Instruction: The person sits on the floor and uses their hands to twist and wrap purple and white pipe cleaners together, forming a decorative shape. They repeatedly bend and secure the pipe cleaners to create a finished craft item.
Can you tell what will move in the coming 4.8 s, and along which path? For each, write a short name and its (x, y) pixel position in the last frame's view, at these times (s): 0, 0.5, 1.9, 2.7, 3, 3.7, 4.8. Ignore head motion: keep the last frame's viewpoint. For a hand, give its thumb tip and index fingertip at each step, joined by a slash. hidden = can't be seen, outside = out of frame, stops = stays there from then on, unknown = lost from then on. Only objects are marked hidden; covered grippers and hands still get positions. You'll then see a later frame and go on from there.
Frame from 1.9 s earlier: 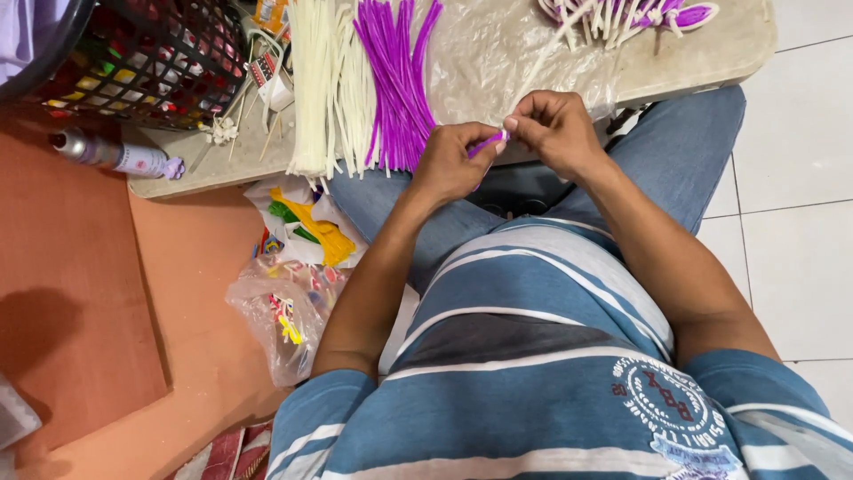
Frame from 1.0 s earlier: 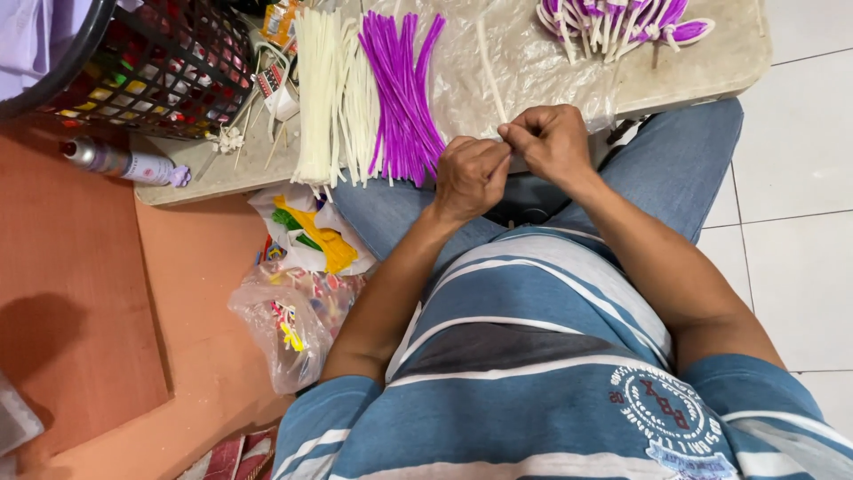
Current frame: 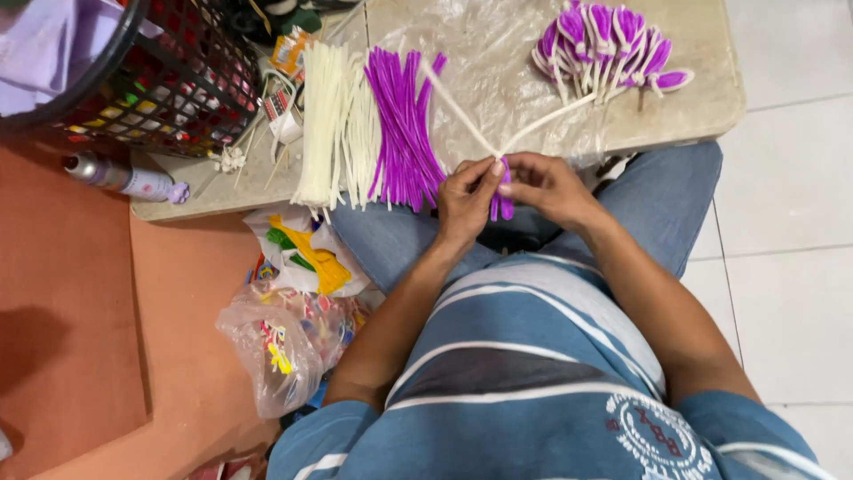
purple and white pipe cleaner petal: (503, 173) (504, 177) (506, 179) (506, 184) (505, 180) (490, 172) (483, 169)
left hand: (502, 166)/(498, 156) (500, 182)/(500, 169) (497, 191)/(495, 182) (495, 199)/(504, 193) (499, 189)/(503, 202) (499, 183)/(495, 176) (494, 174)/(486, 171)
right hand: (490, 193)/(488, 166) (497, 189)/(501, 180) (499, 192)/(504, 184) (501, 174)/(505, 179) (494, 180)/(500, 183) (499, 186)/(497, 182) (491, 200)/(492, 173)

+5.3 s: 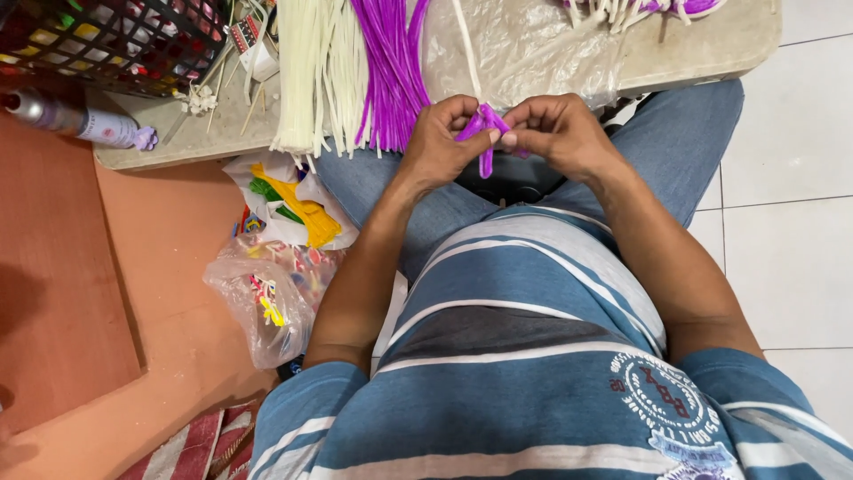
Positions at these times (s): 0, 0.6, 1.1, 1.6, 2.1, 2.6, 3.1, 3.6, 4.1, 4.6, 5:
purple and white pipe cleaner petal: (485, 120) (483, 106) (500, 118) (493, 122) (500, 144) (504, 142) (496, 123) (492, 113) (488, 129) (494, 120) (496, 123)
left hand: (503, 132)/(493, 115) (499, 116)/(488, 94) (503, 120)/(505, 102) (492, 122)/(495, 124) (503, 151)/(499, 163) (511, 148)/(507, 159) (497, 120)/(498, 111) (496, 111)/(494, 102) (496, 121)/(488, 121) (493, 107)/(492, 113) (496, 101)/(494, 110)
right hand: (500, 139)/(499, 128) (497, 152)/(497, 123) (493, 147)/(500, 126) (501, 139)/(501, 134) (508, 136)/(505, 135) (511, 124)/(506, 121) (505, 113)/(500, 118) (497, 122)/(489, 137) (503, 128)/(499, 141) (494, 124)/(497, 157) (499, 119)/(489, 138)

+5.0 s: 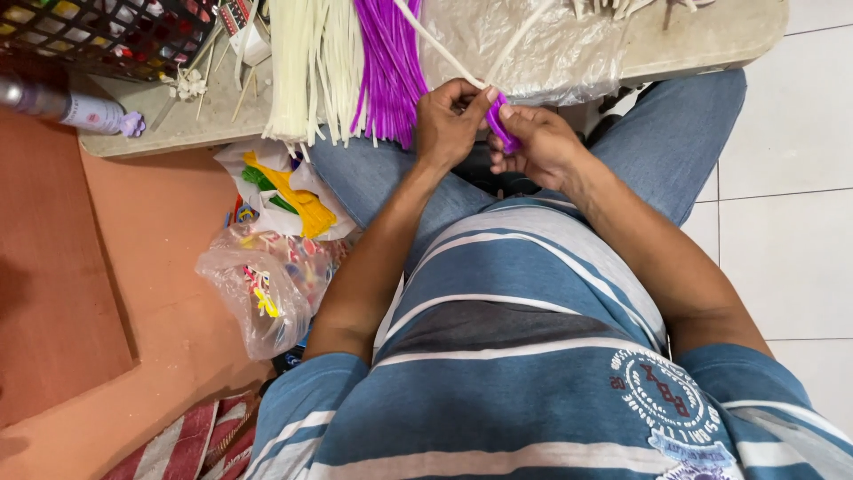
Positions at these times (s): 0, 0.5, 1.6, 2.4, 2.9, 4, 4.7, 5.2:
left hand: (495, 88)/(493, 98) (494, 98)/(493, 90) (498, 105)/(500, 101) (510, 134)/(506, 131) (513, 105)/(517, 109) (493, 101)/(483, 86) (492, 95)/(494, 86) (492, 100)/(491, 95)
right hand: (498, 107)/(487, 126) (493, 111)/(493, 134) (514, 83)/(513, 90) (506, 96)/(508, 103) (522, 86)/(518, 95) (497, 113)/(491, 121) (497, 111)/(496, 129) (496, 110)/(491, 124)

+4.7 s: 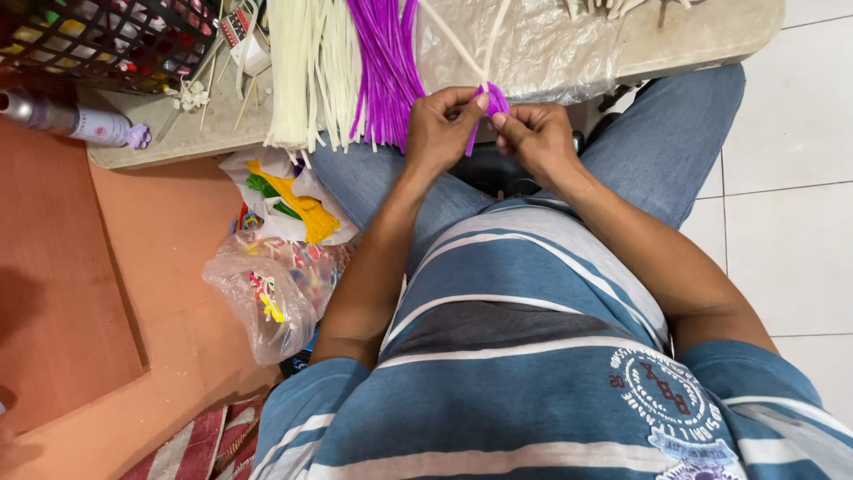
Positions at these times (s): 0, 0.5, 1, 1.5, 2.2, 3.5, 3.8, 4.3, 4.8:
purple and white pipe cleaner petal: (492, 101) (491, 103) (494, 103) (493, 105) (494, 99) (505, 115) (505, 113) (503, 104) (490, 113)
left hand: (486, 98)/(488, 89) (487, 103)/(486, 98) (491, 102)/(487, 95) (492, 102)/(487, 95) (489, 96)/(484, 92) (510, 110)/(518, 106) (506, 109)/(513, 107) (502, 99)/(507, 95) (498, 110)/(502, 105)
right hand: (493, 113)/(492, 132) (492, 113)/(487, 127) (490, 117)/(494, 131) (485, 115)/(487, 131) (491, 115)/(486, 136) (505, 81)/(512, 100) (517, 80)/(518, 99) (518, 76)/(513, 94) (501, 84)/(503, 105)

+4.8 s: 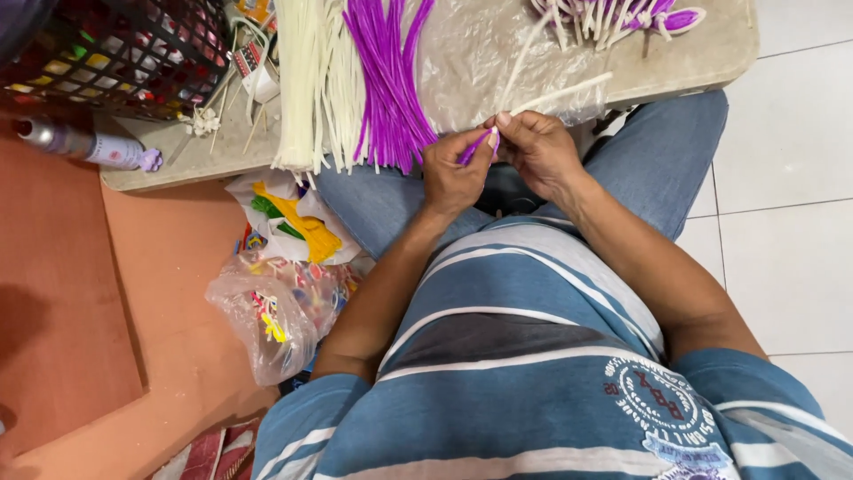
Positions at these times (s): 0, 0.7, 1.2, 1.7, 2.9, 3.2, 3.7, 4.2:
purple and white pipe cleaner petal: (486, 137) (480, 143) (477, 142) (463, 122) stops
left hand: (494, 135)/(497, 129) (492, 144)/(495, 145) (492, 139)/(497, 140) (475, 114)/(478, 103) (474, 104)/(472, 97) (473, 98)/(469, 95) (474, 124)/(472, 108) (476, 114)/(475, 107)
right hand: (496, 111)/(498, 130) (524, 119)/(509, 115) (490, 142)/(486, 126) (484, 123)/(467, 87) (477, 128)/(476, 130) (471, 126)/(469, 142) stops

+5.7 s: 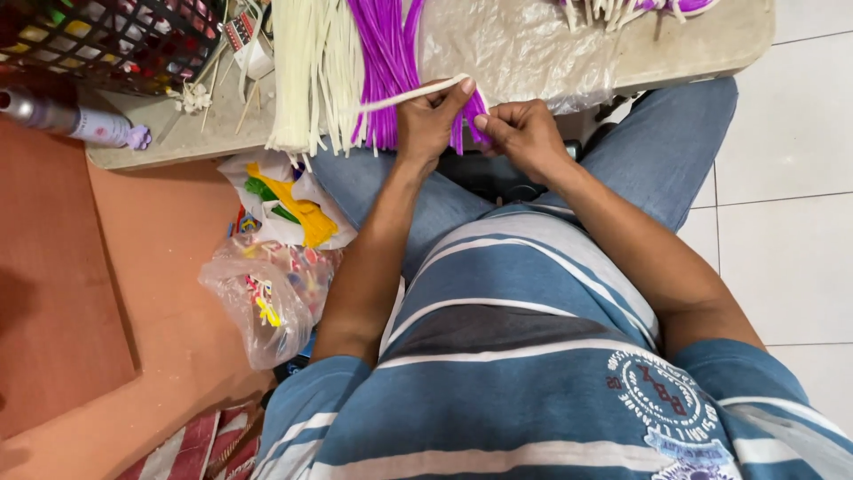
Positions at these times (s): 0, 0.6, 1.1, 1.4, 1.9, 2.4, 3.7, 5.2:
purple and white pipe cleaner petal: (471, 107) (472, 105) (475, 106) (476, 104) (465, 102) (467, 95) (478, 90) (468, 109)
left hand: (469, 83)/(467, 76) (472, 79)/(469, 78) (473, 80)/(476, 89) (474, 78)/(474, 94) (458, 78)/(457, 82) (467, 99)/(463, 86) (481, 95)/(477, 88) (466, 82)/(461, 106)

